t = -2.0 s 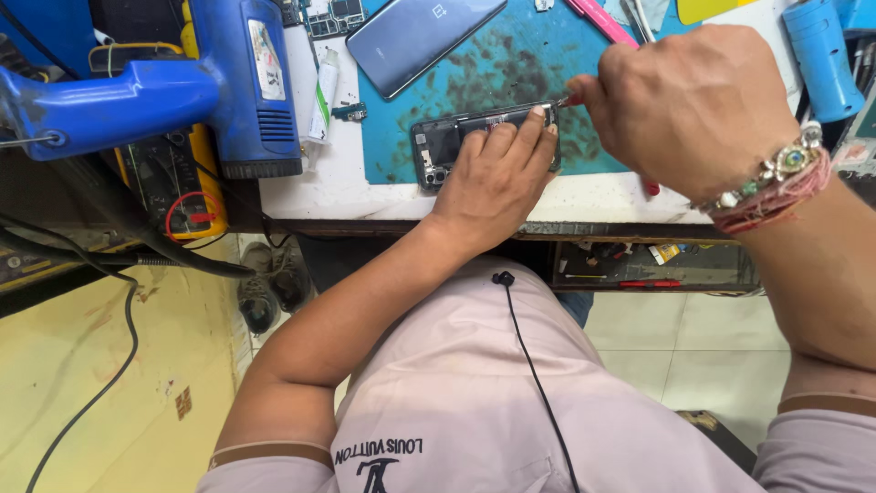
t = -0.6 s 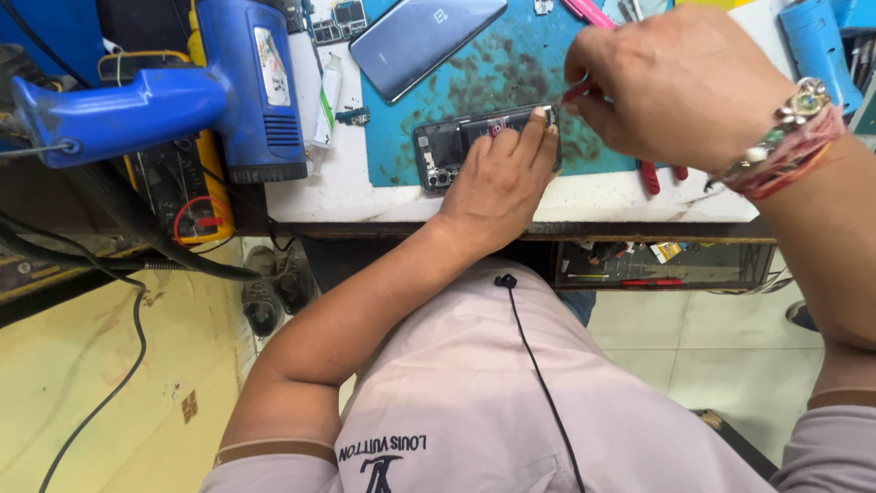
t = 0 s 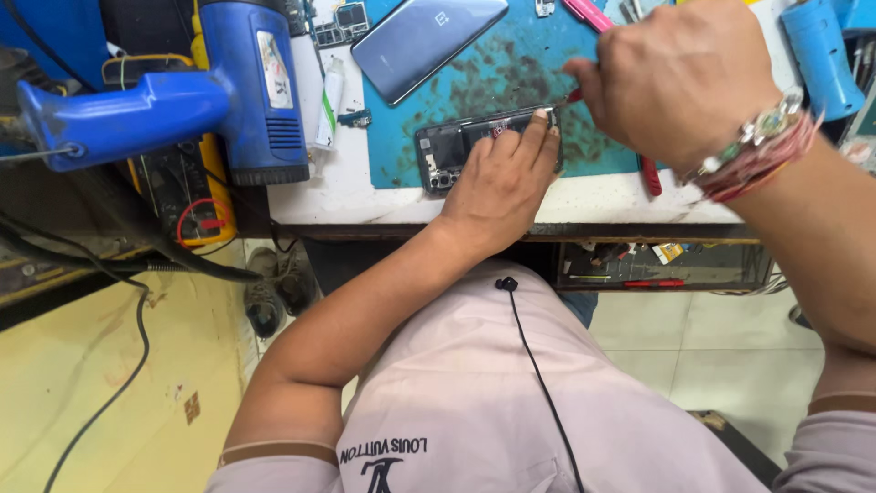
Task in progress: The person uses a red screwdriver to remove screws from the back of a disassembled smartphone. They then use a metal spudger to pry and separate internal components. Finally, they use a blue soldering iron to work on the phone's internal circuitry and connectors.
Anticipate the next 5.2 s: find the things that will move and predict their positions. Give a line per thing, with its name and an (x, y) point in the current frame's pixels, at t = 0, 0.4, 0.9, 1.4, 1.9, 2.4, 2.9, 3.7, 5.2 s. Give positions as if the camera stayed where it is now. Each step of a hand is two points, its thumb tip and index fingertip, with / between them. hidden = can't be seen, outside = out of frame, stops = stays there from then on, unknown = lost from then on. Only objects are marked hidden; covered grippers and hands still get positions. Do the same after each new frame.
red screwdriver: (576, 95) (574, 92) (593, 96) (592, 116) (578, 135) (603, 134) (605, 135) (581, 133) (563, 131)
left hand: (548, 174)/(552, 126) (547, 173)/(551, 125) (542, 176)/(536, 144) (515, 158)/(502, 131) (508, 159)/(500, 151) (527, 179)/(513, 142) (533, 184)/(515, 159) (531, 180)/(515, 161) (532, 177)/(518, 161)
right hand: (582, 71)/(647, 82) (583, 70)/(637, 80) (578, 97)/(617, 80) (603, 107)/(636, 83) (580, 132)/(623, 96) (600, 139)/(629, 104) (603, 136)/(628, 107) (552, 138)/(578, 126) (556, 148)/(581, 127)

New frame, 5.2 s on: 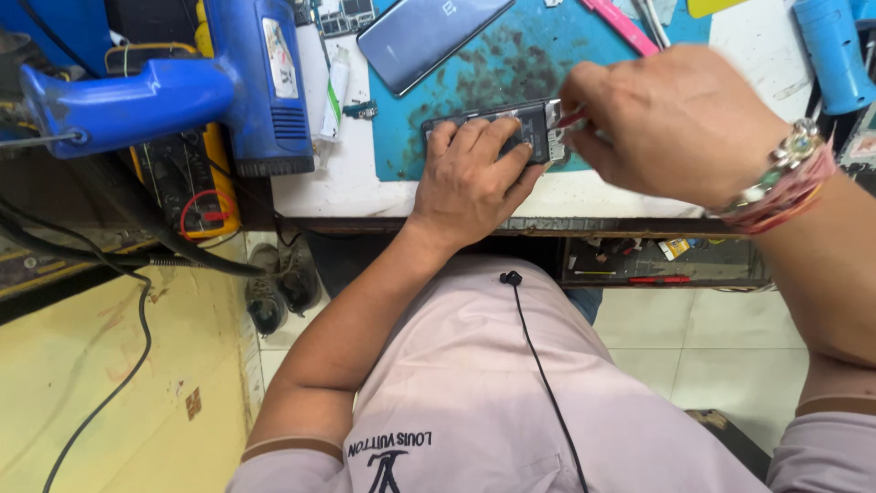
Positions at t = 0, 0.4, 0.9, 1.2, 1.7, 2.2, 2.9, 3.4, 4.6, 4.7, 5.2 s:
red screwdriver: (574, 118) (580, 119) (618, 69) (599, 81) (609, 81) (599, 115) (603, 127) (586, 141) (610, 117) (600, 121) (592, 121)
left hand: (540, 166)/(526, 150) (540, 170)/(527, 151) (539, 168)/(529, 149) (539, 165)/(526, 150) (532, 161)/(521, 146) (523, 149)/(523, 125) (527, 153)/(520, 138) (525, 158)/(521, 143) (541, 177)/(526, 146) stops
right hand: (567, 135)/(592, 114) (571, 134)/(593, 119) (602, 64)/(641, 25) (584, 80)/(619, 54) (605, 80)/(644, 48) (611, 102)/(644, 64) (605, 122)/(651, 77) (575, 147)/(625, 87) (590, 121)/(621, 104) (610, 119)/(656, 128) (600, 110)/(652, 114)

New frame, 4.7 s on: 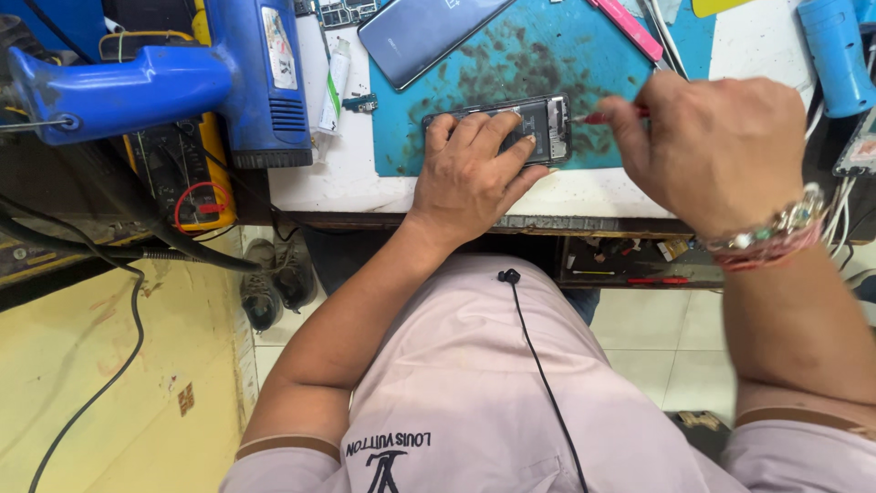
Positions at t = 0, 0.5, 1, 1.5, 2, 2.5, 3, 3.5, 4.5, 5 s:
red screwdriver: (602, 116) (594, 116) (614, 107) (641, 77) (610, 79) (596, 112) (591, 121) (613, 82) (588, 75) (585, 78)
left hand: (541, 174)/(527, 143) (543, 172)/(527, 143) (543, 174)/(527, 143) (544, 172)/(527, 140) (527, 153)/(513, 136) (517, 144)/(511, 130) (521, 147)/(515, 134) (537, 162)/(520, 131) stops
right hand: (612, 115)/(659, 124) (602, 106)/(655, 110) (608, 119)/(626, 111) (608, 90)/(624, 86) (599, 78)/(637, 45) (601, 107)/(632, 73) (576, 128)/(627, 80) (609, 85)/(646, 34) (559, 76)/(583, 70) (568, 92)/(587, 65)

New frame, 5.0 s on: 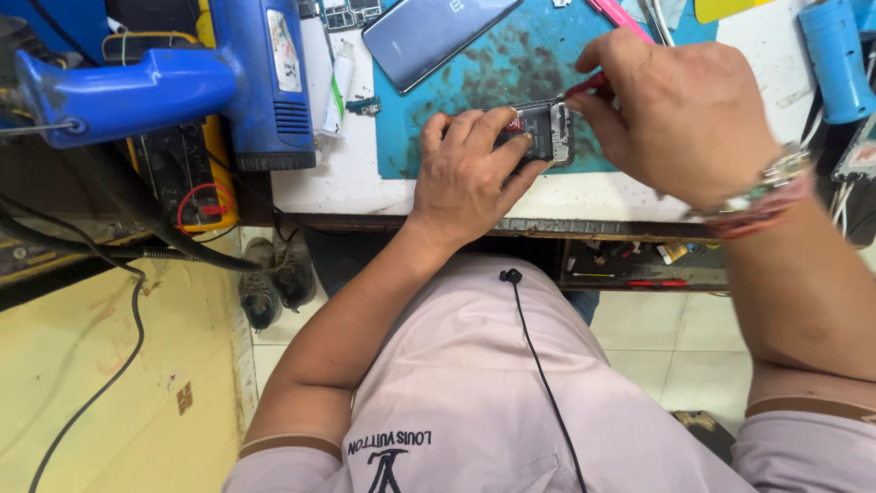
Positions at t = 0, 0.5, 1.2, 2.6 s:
right hand: (572, 100)/(592, 74) (583, 86)/(641, 86) (581, 99)/(629, 98) (577, 106)/(598, 84)

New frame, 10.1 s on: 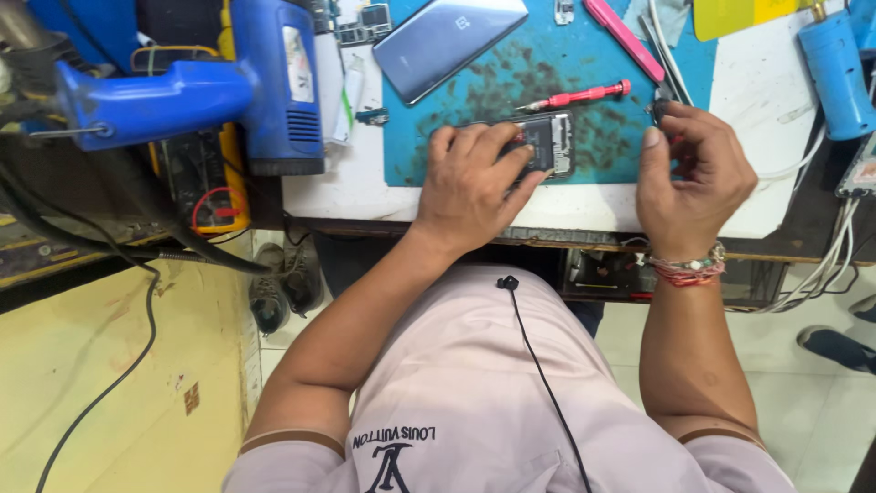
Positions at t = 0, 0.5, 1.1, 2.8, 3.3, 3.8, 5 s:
red screwdriver: (578, 96) (578, 96) (578, 96) (578, 96) (578, 96) (578, 96) (648, 64)
disassembled black smartphone: (504, 151) (476, 183) (506, 154) stops
left hand: (539, 179)/(527, 152) (513, 217)/(502, 196) (528, 192)/(519, 171) (532, 188)/(525, 168) (532, 187)/(522, 168) (529, 187)/(520, 166) (480, 200)/(439, 116)
right hand: (656, 133)/(665, 130) (586, 100)/(602, 90) (487, 31)/outside unknown

